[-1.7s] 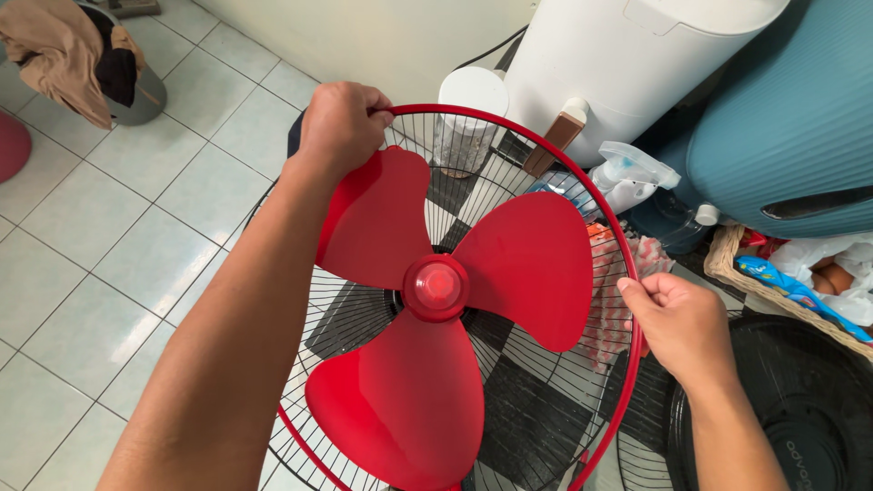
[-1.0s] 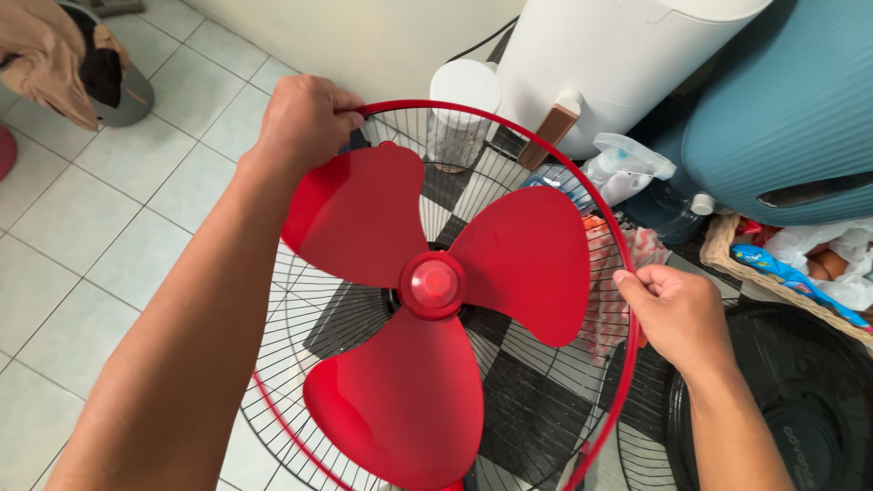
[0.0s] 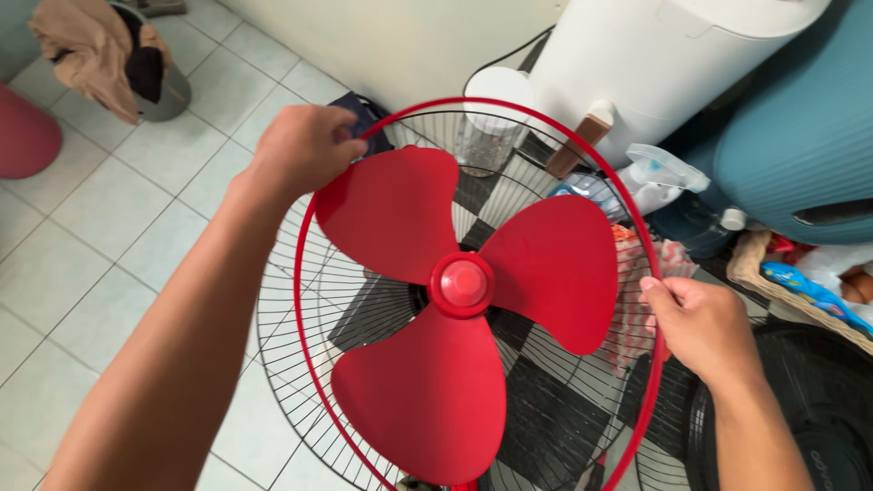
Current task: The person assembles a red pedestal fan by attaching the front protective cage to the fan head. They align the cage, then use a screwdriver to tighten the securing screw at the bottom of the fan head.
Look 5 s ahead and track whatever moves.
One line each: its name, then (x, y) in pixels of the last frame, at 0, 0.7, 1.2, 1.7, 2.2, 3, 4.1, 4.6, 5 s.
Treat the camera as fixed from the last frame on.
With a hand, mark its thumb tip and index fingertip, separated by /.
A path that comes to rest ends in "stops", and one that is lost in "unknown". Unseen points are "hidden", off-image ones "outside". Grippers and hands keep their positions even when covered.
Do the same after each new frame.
red plastic fan guard rim ring: (479, 308) (490, 318) (478, 316) (467, 316) (446, 301) (448, 278) (459, 285) (451, 284) (441, 298)
left hand: (355, 147)/(350, 127) (303, 288)/(292, 279) (261, 270)/(262, 265) (270, 252)/(268, 254) (256, 241)/(253, 255) (263, 254)/(260, 255) (352, 465)/(351, 463) (349, 466)/(346, 461) (343, 467)/(339, 461)
right hand: (646, 282)/(645, 299) (644, 278)/(645, 292) (648, 279)/(649, 296) (645, 274)/(641, 297) (637, 257)/(631, 293) (624, 258)/(638, 279) (630, 257)/(642, 272) (631, 247)/(649, 268) (637, 268)/(638, 287)

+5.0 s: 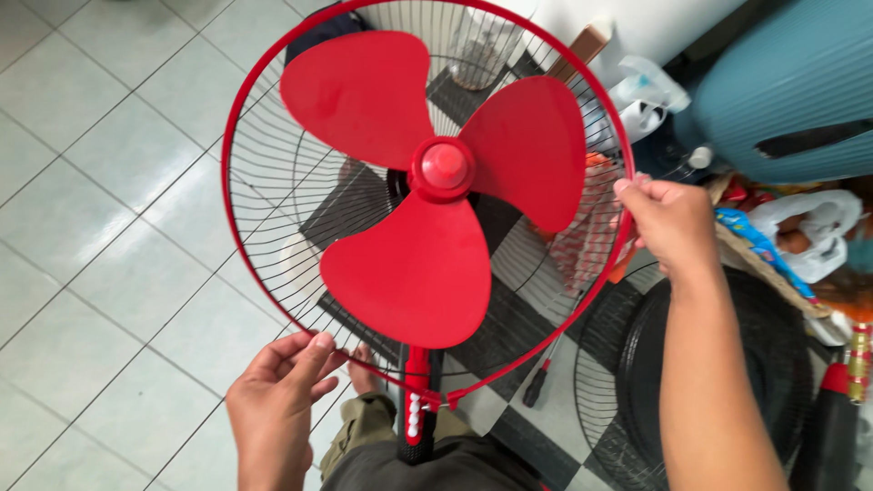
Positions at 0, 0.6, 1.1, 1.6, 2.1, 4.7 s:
red plastic fan guard rim ring: (430, 191) (426, 185) (424, 183) (430, 209) (436, 214) (434, 206)
left hand: (320, 339)/(315, 338) (322, 340)/(316, 339) (321, 340)/(315, 340) (326, 344)/(319, 346) (334, 339)/(327, 347) (336, 366)/(319, 373)
right hand: (620, 183)/(617, 204) (618, 186)/(614, 195) (613, 189)/(616, 192) (617, 197)/(617, 194) (613, 187)/(611, 186) (523, 15)/(518, 5)

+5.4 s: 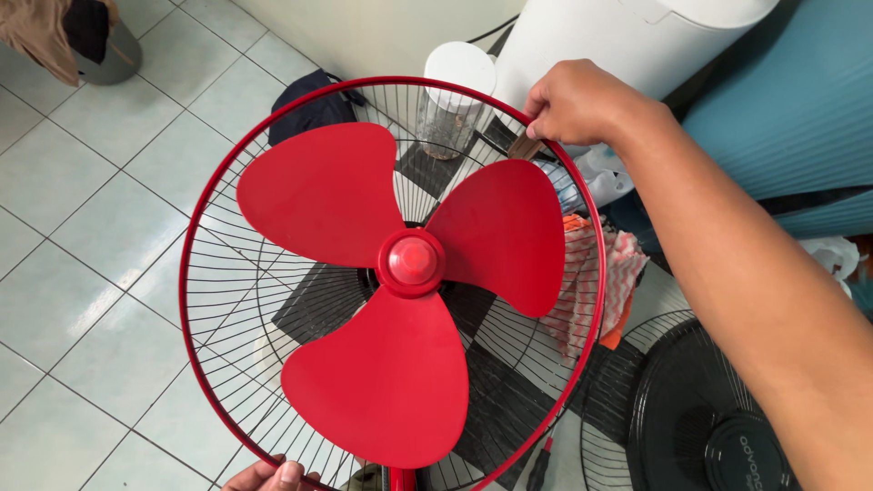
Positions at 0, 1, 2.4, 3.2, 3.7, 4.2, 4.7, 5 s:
red plastic fan guard rim ring: (393, 289) (384, 283) (392, 271) (389, 277) (382, 278) (402, 297) (416, 300) (407, 306)
left hand: (287, 455)/(280, 461) (269, 452)/(254, 461) (279, 454)/(264, 462) (268, 459)/(258, 464) (271, 443)/(263, 446) (292, 446)/(285, 446) (196, 289)/(140, 267) (186, 239)/(178, 230)
right hand: (537, 133)/(532, 122) (591, 220)/(589, 208) (584, 381)/(583, 362) (599, 353)/(592, 356) (606, 287)/(600, 300) (600, 257)/(596, 248) (598, 252)/(601, 229) (596, 246)/(599, 227)

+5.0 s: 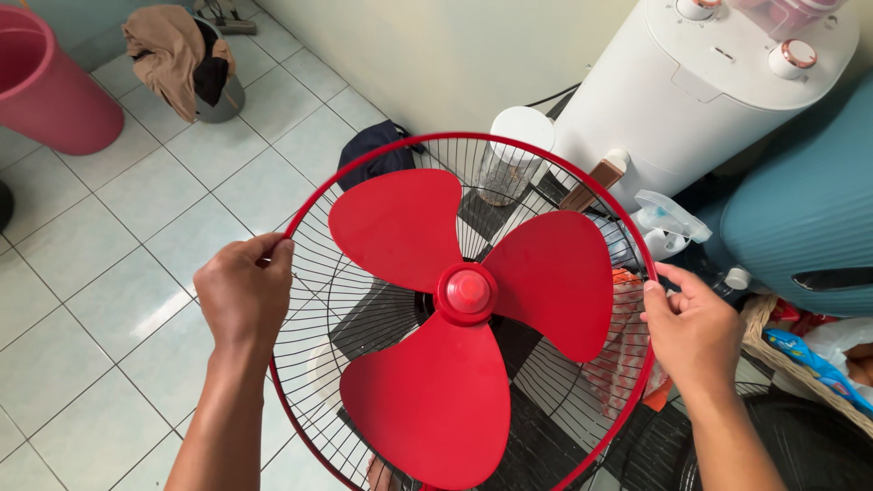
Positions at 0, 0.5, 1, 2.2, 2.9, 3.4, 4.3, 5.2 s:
red plastic fan guard rim ring: (461, 322) (457, 318) (451, 315) (458, 287) stops
left hand: (285, 241)/(279, 234) (289, 237)/(275, 234) (396, 130)/(388, 100) (427, 130)/(427, 130) (424, 135)/(427, 138) (427, 134)/(428, 134) (563, 165)/(564, 167) (559, 166)/(562, 164)
right hand: (646, 286)/(650, 268) (641, 284)/(642, 269) (607, 246)/(618, 211) (555, 158)/(558, 154) (566, 184)/(563, 169) (566, 187)/(568, 177) (639, 236)/(640, 232) (628, 276)/(627, 274)

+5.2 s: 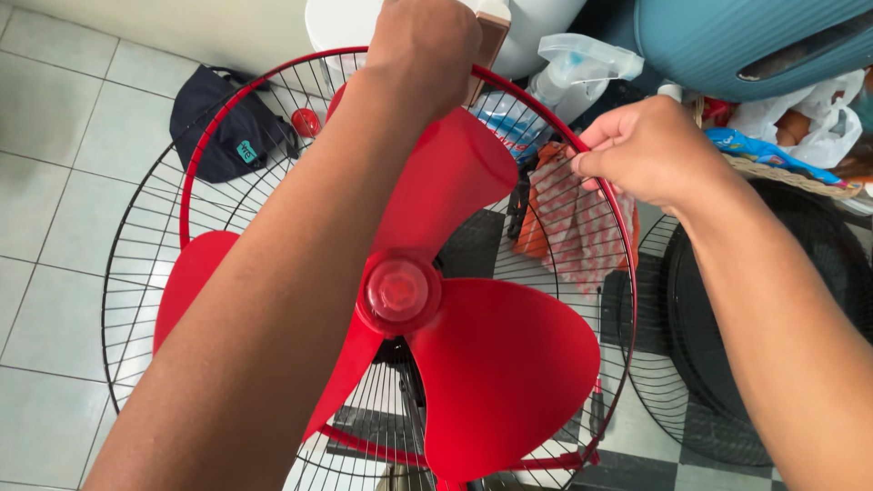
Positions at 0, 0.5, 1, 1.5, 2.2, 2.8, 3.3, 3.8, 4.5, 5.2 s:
red plastic fan guard rim ring: (408, 259) (421, 237) (403, 237) (427, 270) (444, 273) (442, 266) (422, 279) (428, 268) (447, 277) (447, 288)
left hand: (445, 60)/(447, 56) (530, 341)/(520, 327) (608, 394)/(607, 382) (606, 401)/(601, 398) (614, 396)/(575, 397) (544, 430)/(551, 427) (499, 467)/(496, 474) outside outside (154, 354)/(153, 376)
right hand: (578, 163)/(575, 160) (581, 154)/(577, 146) (581, 147)/(579, 134) (571, 142)/(573, 135) (571, 145)/(571, 144) (569, 144)/(570, 142) (568, 141)/(569, 139) (568, 125)/(572, 124) (578, 114)/(580, 111) (578, 128)/(577, 123)

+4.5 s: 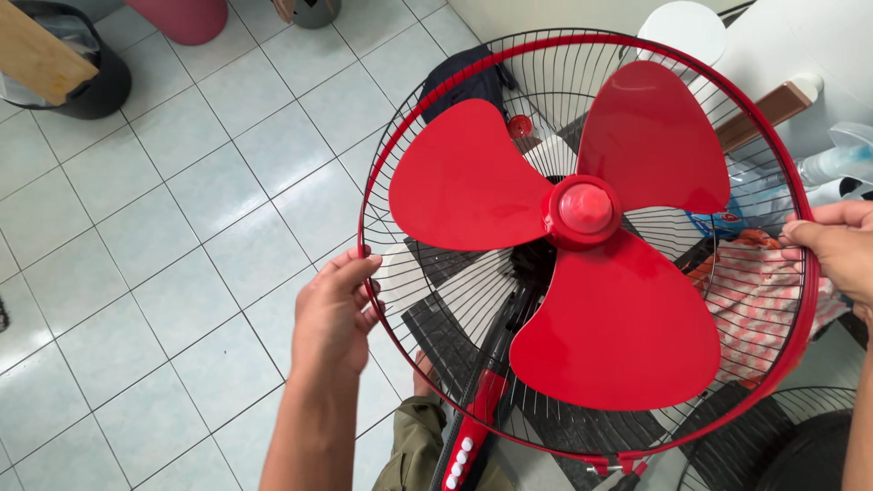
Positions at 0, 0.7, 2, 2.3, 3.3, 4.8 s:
red plastic fan guard rim ring: (589, 248) (588, 251) (573, 238) (577, 236) (572, 206) (565, 218)
left hand: (374, 257)/(367, 252) (402, 117)/(389, 130) (491, 41)/(484, 36) (457, 66)/(461, 58) (384, 211)/(378, 208) (387, 226)/(358, 216)
right hand: (792, 225)/(796, 225) (793, 224)/(794, 222) (805, 212)/(808, 209) (806, 210)/(807, 210) (800, 202)/(808, 203) (807, 272)/(786, 273)

